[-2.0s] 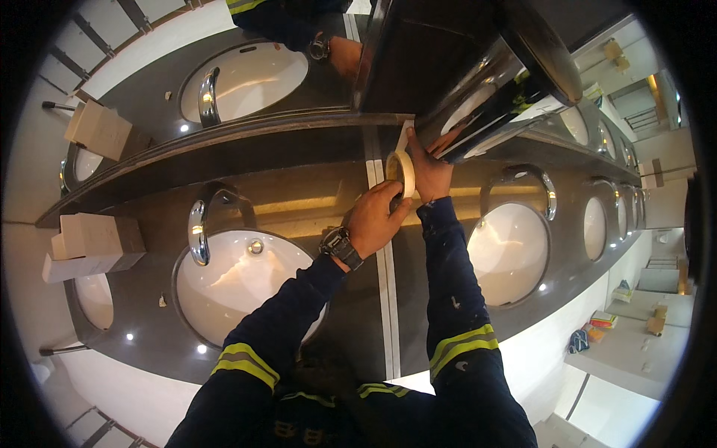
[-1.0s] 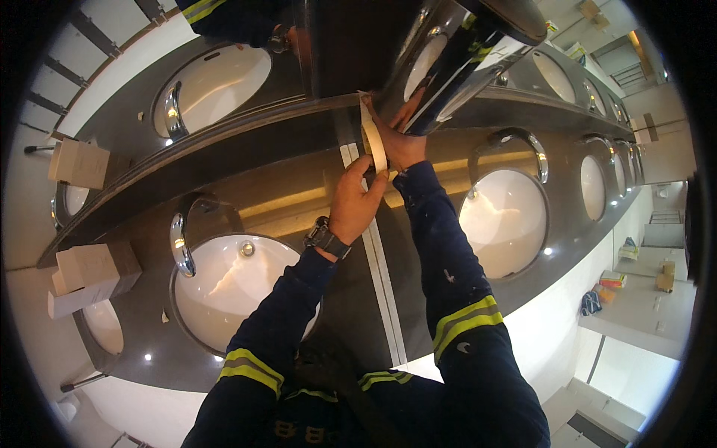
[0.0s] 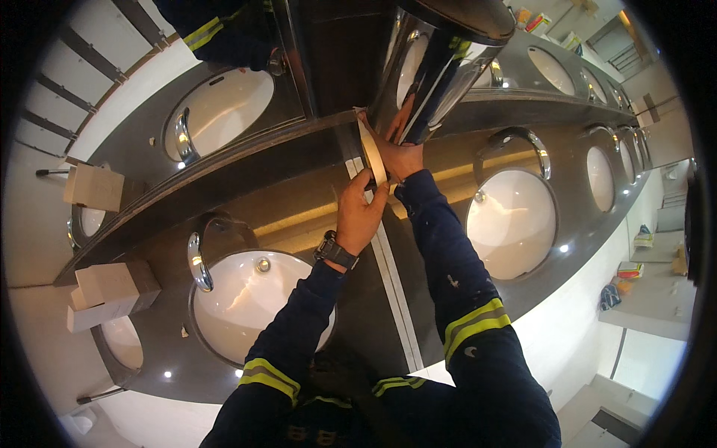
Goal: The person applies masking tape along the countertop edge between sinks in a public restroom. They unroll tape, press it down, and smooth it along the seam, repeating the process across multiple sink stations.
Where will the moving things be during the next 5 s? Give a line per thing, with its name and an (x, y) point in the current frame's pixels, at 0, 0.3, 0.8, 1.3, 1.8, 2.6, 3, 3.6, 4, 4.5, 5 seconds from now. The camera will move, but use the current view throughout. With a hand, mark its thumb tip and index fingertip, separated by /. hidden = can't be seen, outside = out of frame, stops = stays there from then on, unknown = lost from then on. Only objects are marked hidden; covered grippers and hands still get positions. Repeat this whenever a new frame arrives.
roll of masking tape: (374, 164) (375, 168) (370, 168) (377, 163) (371, 162) (363, 165) (357, 160) (379, 187) (408, 266) (395, 251) (392, 249)
left hand: (385, 183)/(382, 176) (386, 184)/(383, 179) (381, 183)/(377, 177) (381, 180)/(379, 171) (341, 131)/(358, 113) (325, 122)/(350, 101) (322, 123)/(349, 103) (321, 132)/(355, 111) (322, 131)/(356, 110) (386, 231)/(381, 222) (384, 224)/(382, 230)
right hand: (357, 129)/(399, 102) (367, 133)/(381, 119) (359, 137)/(367, 116) (380, 146)/(385, 131) (372, 154)/(380, 131) (360, 138)/(350, 132) (353, 129)/(345, 125) (377, 189)/(378, 165) (410, 263)/(409, 245) (394, 247)/(395, 232) (389, 247)/(394, 232)

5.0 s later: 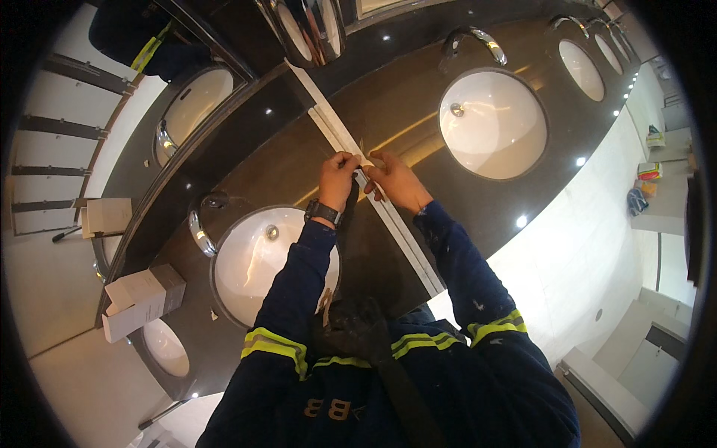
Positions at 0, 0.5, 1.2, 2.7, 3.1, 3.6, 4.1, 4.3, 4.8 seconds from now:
roll of masking tape: (369, 171) (372, 180) hidden (409, 156) stops
strip of masking tape: hidden hidden (329, 112) (310, 91) (313, 98) (313, 95) (315, 99) stops
left hand: (359, 154)/(360, 161) (368, 157)/(370, 161) (365, 161)/(365, 166) (272, 87)/(292, 63) (275, 98)/(295, 72) stops
right hand: (365, 170)/(371, 159) (375, 174)/(374, 180) (376, 173)/(379, 161) (299, 80)/(305, 83) (304, 80)/(311, 84) (309, 92)/(311, 97) stops

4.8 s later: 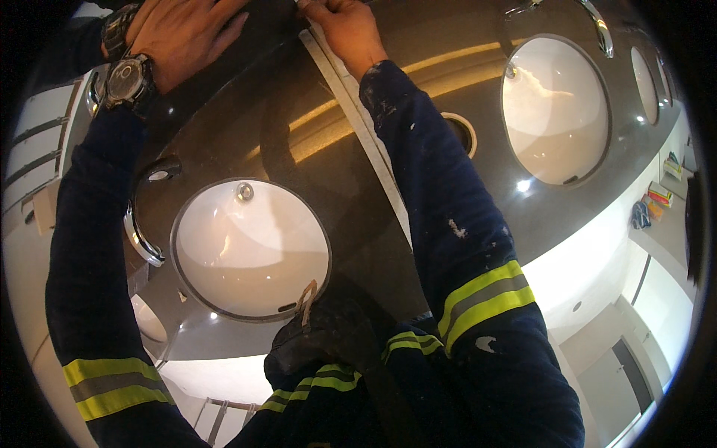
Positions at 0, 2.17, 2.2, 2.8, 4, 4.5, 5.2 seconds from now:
right hand: (304, 2)/(306, 18) (309, 12)/(324, 18) (309, 13)/(324, 18) (318, 18)/(325, 22) (322, 21)/(333, 20) (325, 30)/(329, 27) (321, 19)/(340, 15)

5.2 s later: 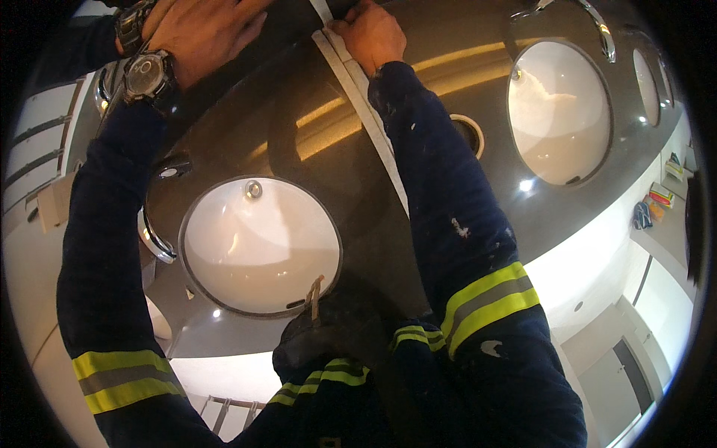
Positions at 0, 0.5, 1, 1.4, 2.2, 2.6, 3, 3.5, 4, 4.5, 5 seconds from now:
left hand: (252, 16)/outside (251, 13)/outside (255, 10)/outside (252, 14)/outside (264, 7)/outside (260, 8)/outside (258, 12)/outside (257, 12)/outside (257, 12)/outside (255, 14)/outside (251, 16)/outside
right hand: (334, 19)/(353, 16) (332, 17)/(351, 13) (333, 17)/(354, 12) (346, 25)/(348, 19) (350, 32)/(338, 26) (343, 26)/(345, 20) (332, 35)/(345, 26) (352, 62)/(348, 48) (351, 58)/(351, 55) (375, 26)/(357, 18) (429, 104)/(426, 62)

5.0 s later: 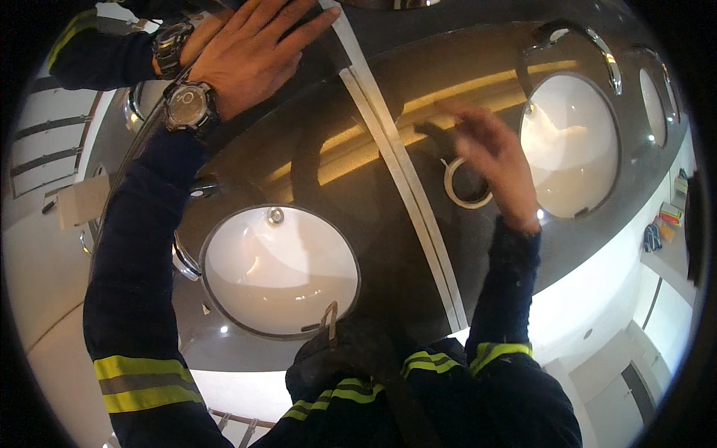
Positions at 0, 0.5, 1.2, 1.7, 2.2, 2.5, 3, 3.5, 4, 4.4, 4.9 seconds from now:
strip of masking tape: (361, 67) (353, 55) (353, 32) (344, 25) (340, 20) (337, 17) (346, 24) (359, 47) (358, 51) stops
left hand: (291, 53)/(326, 13) (295, 53)/(326, 12) (287, 53)/(321, 5) (288, 49)/outside (284, 48)/(312, 5) (289, 44)/(332, 10) (292, 45)/(329, 7) stops
right hand: (451, 150)/(449, 107) (343, 41)/(354, 39) (364, 30)/(366, 45) (354, 22)/(358, 35) (349, 21)/(353, 33) (342, 25)/(347, 29) (350, 27)/(351, 39) (361, 47)/(362, 51) (354, 45)/(358, 52) stops

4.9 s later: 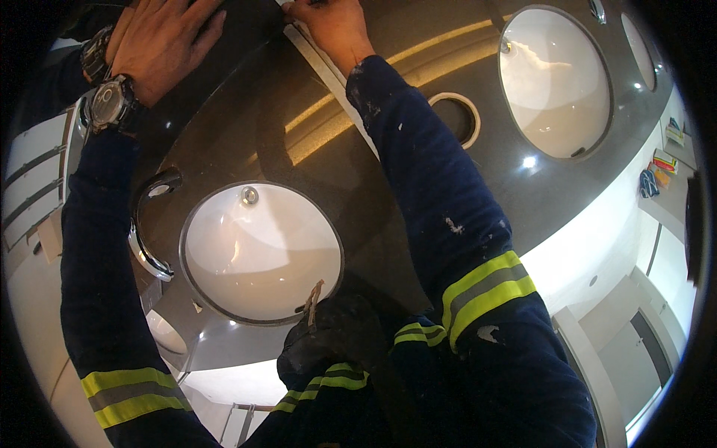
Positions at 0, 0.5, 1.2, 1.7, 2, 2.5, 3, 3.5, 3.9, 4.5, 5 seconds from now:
strip of masking tape: (288, 10) (288, 11) (286, 11) (304, 27) (298, 25) (292, 14) stops
left hand: (205, 16)/outside (203, 17)/outside (205, 16)/outside (213, 13)/outside (212, 16)/outside (213, 18)/outside (210, 16)/outside (212, 17)/outside (215, 18)/outside (216, 15)/outside (223, 11)/outside
right hand: (289, 2)/(296, 8) (290, 3)/(297, 9) (286, 1)/(301, 7) (302, 10)/(314, 11) (316, 15)/(305, 8) (308, 17)/(296, 13) (297, 17)/(305, 9) (299, 14)/(316, 6) (303, 15)/(319, 5) (311, 18)/(322, 5) (319, 18)/(313, 15)

